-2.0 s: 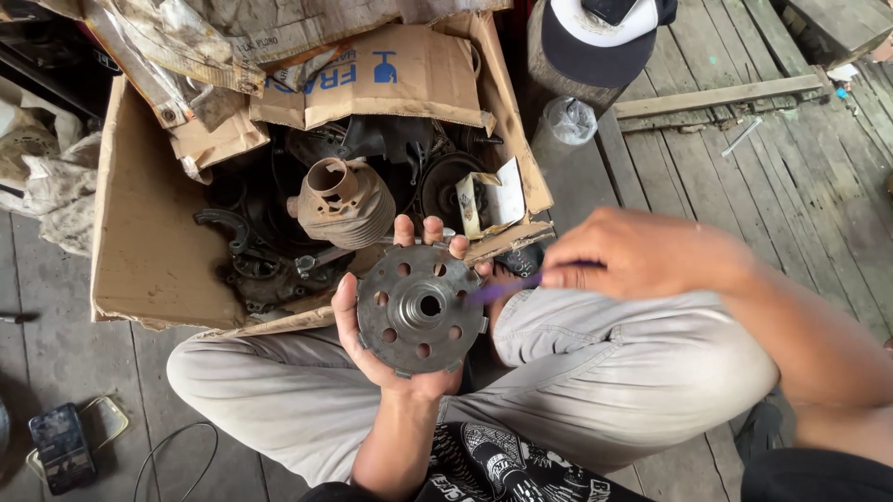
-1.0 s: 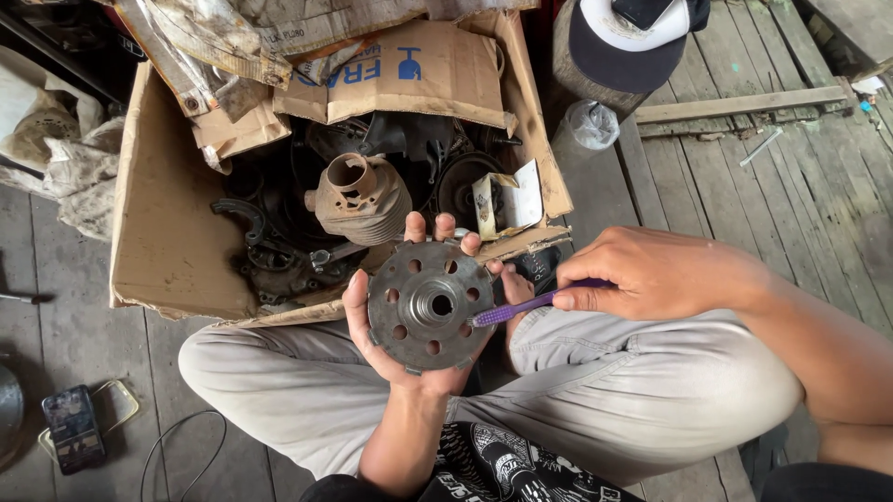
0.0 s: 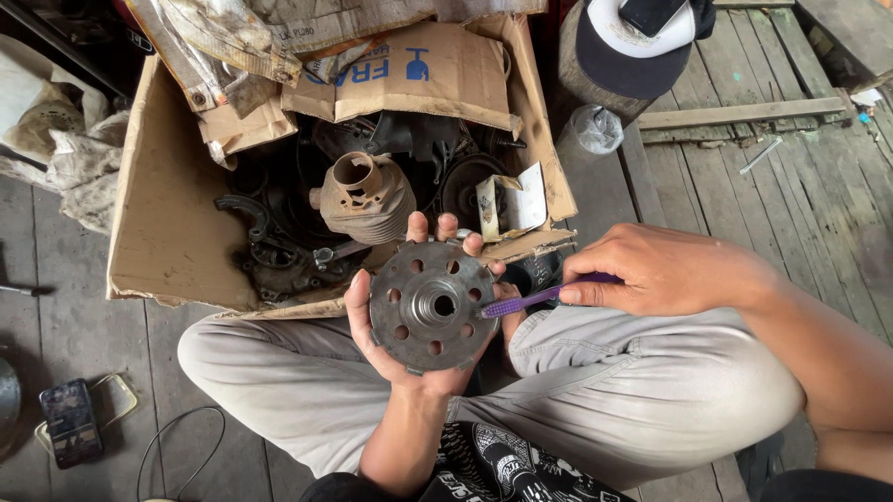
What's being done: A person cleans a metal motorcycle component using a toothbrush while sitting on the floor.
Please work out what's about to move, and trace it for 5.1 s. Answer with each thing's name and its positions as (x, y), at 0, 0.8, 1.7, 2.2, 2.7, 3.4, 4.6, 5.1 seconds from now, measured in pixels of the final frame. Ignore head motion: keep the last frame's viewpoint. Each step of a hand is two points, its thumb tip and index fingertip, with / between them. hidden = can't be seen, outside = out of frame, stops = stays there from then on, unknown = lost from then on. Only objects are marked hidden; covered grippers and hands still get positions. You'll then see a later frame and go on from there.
purple toothbrush: (555, 293) (558, 286) (555, 285) (565, 286) (561, 291) (562, 282) (550, 295) (542, 308)
left hand: (364, 276)/(416, 219) (359, 277)/(411, 216) (361, 277)/(417, 216) (352, 289)/(410, 226) (353, 290)/(412, 228) (346, 284)/(407, 224) (359, 276)/(419, 221) (357, 278)/(415, 222)
right hand: (565, 301)/(595, 308) (569, 296)/(587, 301) (566, 296)/(561, 296) (583, 297)/(574, 290) (583, 301)/(567, 293) (585, 291)/(569, 282) (570, 303)/(572, 315) (568, 315)/(561, 309)

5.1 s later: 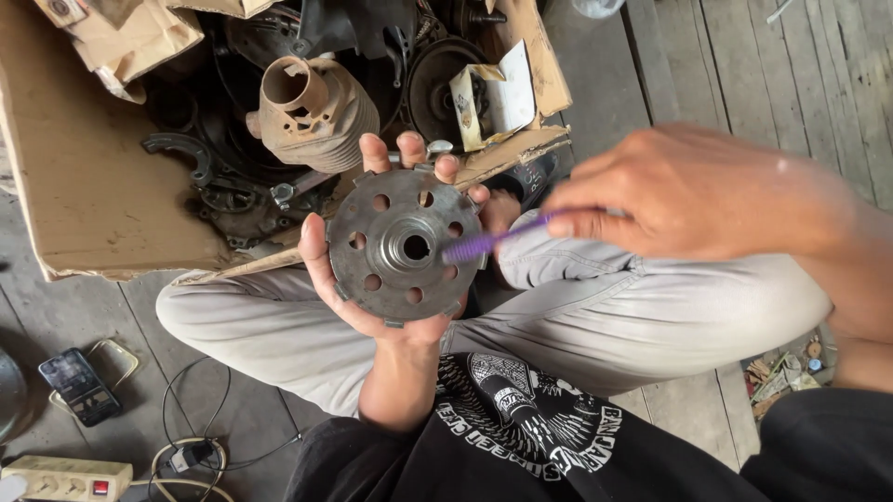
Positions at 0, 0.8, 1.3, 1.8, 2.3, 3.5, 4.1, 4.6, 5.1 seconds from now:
round perforated metal clutch plate: (405, 245) (419, 246) stops
purple toothbrush: (537, 223) (558, 192) (549, 219) (553, 206) (552, 199) (573, 206) (554, 207) (555, 189) (558, 201)
left hand: (315, 217)/(370, 139) (332, 220)/(388, 128) (332, 212)/(387, 124) (326, 211)/(377, 123) (329, 208)/(381, 122) (335, 208)/(393, 126) (338, 210)/(394, 127) (339, 210)/(391, 123) (331, 213)/(386, 129)
right hand: (566, 228)/(559, 222) (579, 188)/(623, 211) (575, 224)/(625, 233) (577, 210)/(624, 225) (573, 200)/(620, 218) (593, 208)/(621, 220) (568, 215)/(611, 226) (573, 193)/(626, 205) (577, 203)/(627, 220)

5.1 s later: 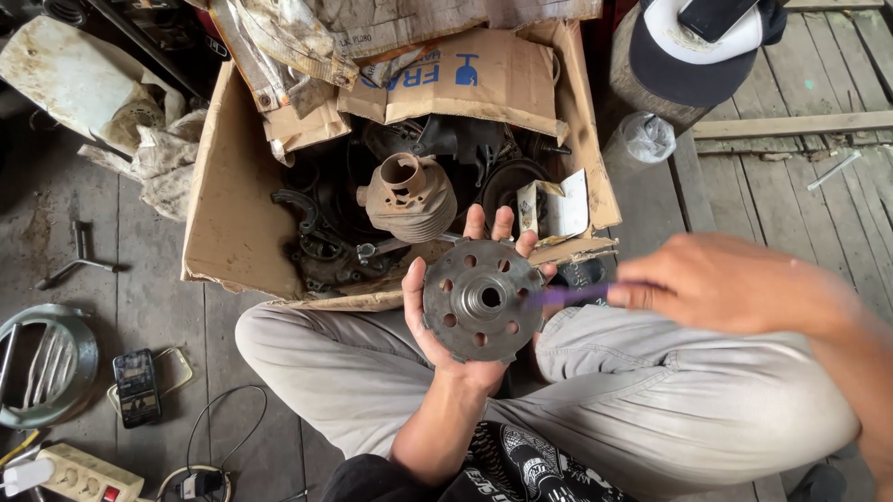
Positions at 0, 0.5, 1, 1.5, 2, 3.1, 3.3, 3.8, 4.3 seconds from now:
round perforated metal clutch plate: (483, 300) (481, 300) (479, 298) (476, 299) (479, 302) (509, 314) (522, 319) (540, 326) (545, 328)
purple toothbrush: (600, 291) (585, 313) (594, 288) (596, 296) (606, 277) (615, 294) (616, 282) (624, 260) (607, 272)
left hand: (418, 262)/(475, 208) (417, 260)/(474, 208) (414, 263)/(470, 207) (411, 264)/(468, 209) (412, 268)/(469, 216) (446, 274)/(525, 207) (467, 276)/(546, 211) (490, 273)/(574, 222) (497, 286)/(588, 222)
right hand: (618, 296)/(661, 319) (609, 323)/(660, 336) (610, 288)/(657, 321) (617, 300)/(645, 323) (629, 284)/(638, 296) (636, 303)/(671, 321) (636, 289)/(664, 313) (643, 268)/(673, 287) (627, 282)/(643, 291)

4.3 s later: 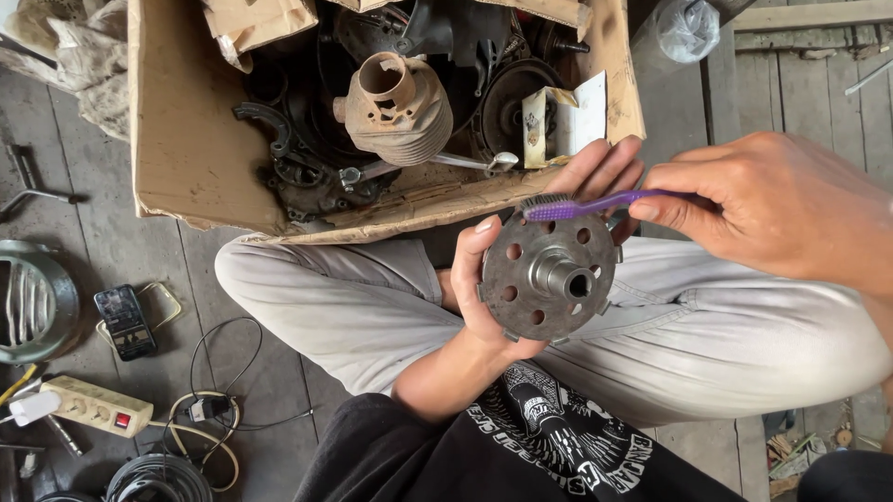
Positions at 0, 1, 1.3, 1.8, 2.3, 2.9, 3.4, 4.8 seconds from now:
round perforated metal clutch plate: (548, 271) (504, 256) (481, 249) (491, 253) (491, 251) (464, 248) (457, 263) (456, 267)
purple toothbrush: (622, 199) (634, 197) (644, 218) (647, 226) (638, 247) (637, 257) (624, 232) (608, 288)
left hand: (493, 224)/(607, 139) (430, 224)/(521, 122) (401, 220)/(486, 116) (415, 222)/(499, 120) (411, 220)/(492, 121) (381, 239)/(427, 123) (378, 277)/(403, 145) (379, 290)/(395, 155)
right hand: (646, 212)/(662, 221) (664, 199)/(698, 217) (675, 223)/(711, 248) (675, 227)/(734, 261) (665, 253)/(716, 281) (665, 262)/(711, 283) (650, 237)/(697, 257) (636, 297)/(685, 313)

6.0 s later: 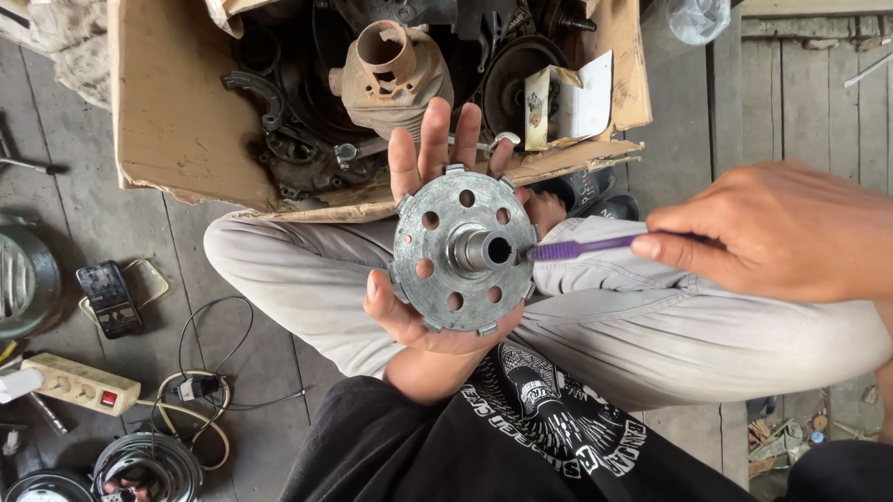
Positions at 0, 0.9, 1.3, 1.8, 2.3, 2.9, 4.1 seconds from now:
round perforated metal clutch plate: (465, 251) (470, 248) (489, 237) (493, 235) stops
purple toothbrush: (624, 241) (634, 245) (636, 218) (640, 209) (636, 214) (651, 195) (632, 204)
left hand: (380, 277)/(402, 129) (381, 259)/(424, 112) (401, 207)/(480, 96) (406, 199)/(490, 94) (408, 198)/(497, 96) (410, 197)/(497, 98) (417, 191)/(505, 95)
right hand: (652, 247)/(688, 270) (661, 251)/(697, 274) (660, 222)/(706, 251) (665, 213)/(715, 239) (671, 216)/(706, 245) (670, 203)/(712, 226) (656, 208)/(712, 244)

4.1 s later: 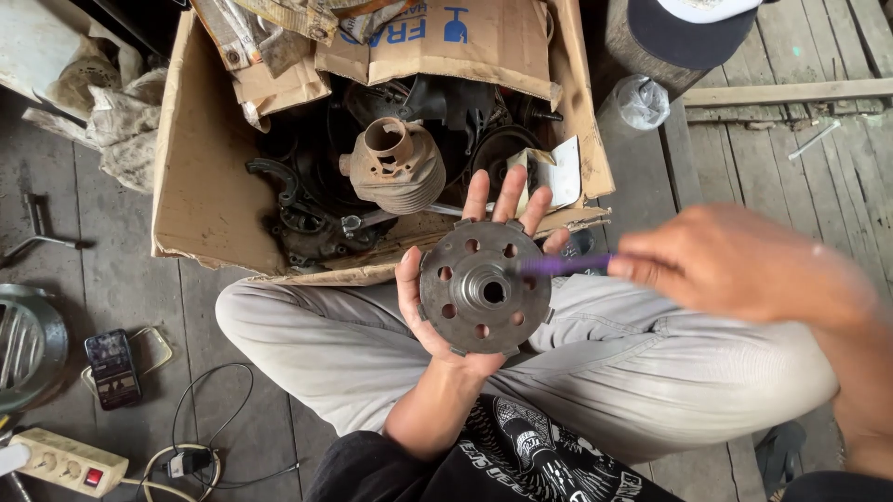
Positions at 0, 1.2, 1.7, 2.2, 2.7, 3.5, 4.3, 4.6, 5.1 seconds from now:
purple toothbrush: (600, 261) (596, 278) (594, 282) (590, 250) (591, 284) (582, 306) (588, 266) (589, 269) (599, 251)
left hand: (413, 251)/(484, 174) (407, 248)/(474, 172) (408, 250)/(463, 189) (408, 250)/(479, 171) (407, 251)/(474, 177) (404, 252)/(467, 177) (401, 252)/(466, 180) (400, 252)/(464, 182) (398, 255)/(456, 180)
right hand: (620, 263)/(672, 294) (618, 289)/(660, 301) (615, 291)/(653, 309) (616, 257)/(666, 284) (614, 289)/(658, 311) (613, 319)/(645, 332) (613, 277)/(663, 301) (612, 278)/(663, 303) (619, 260)/(661, 273)

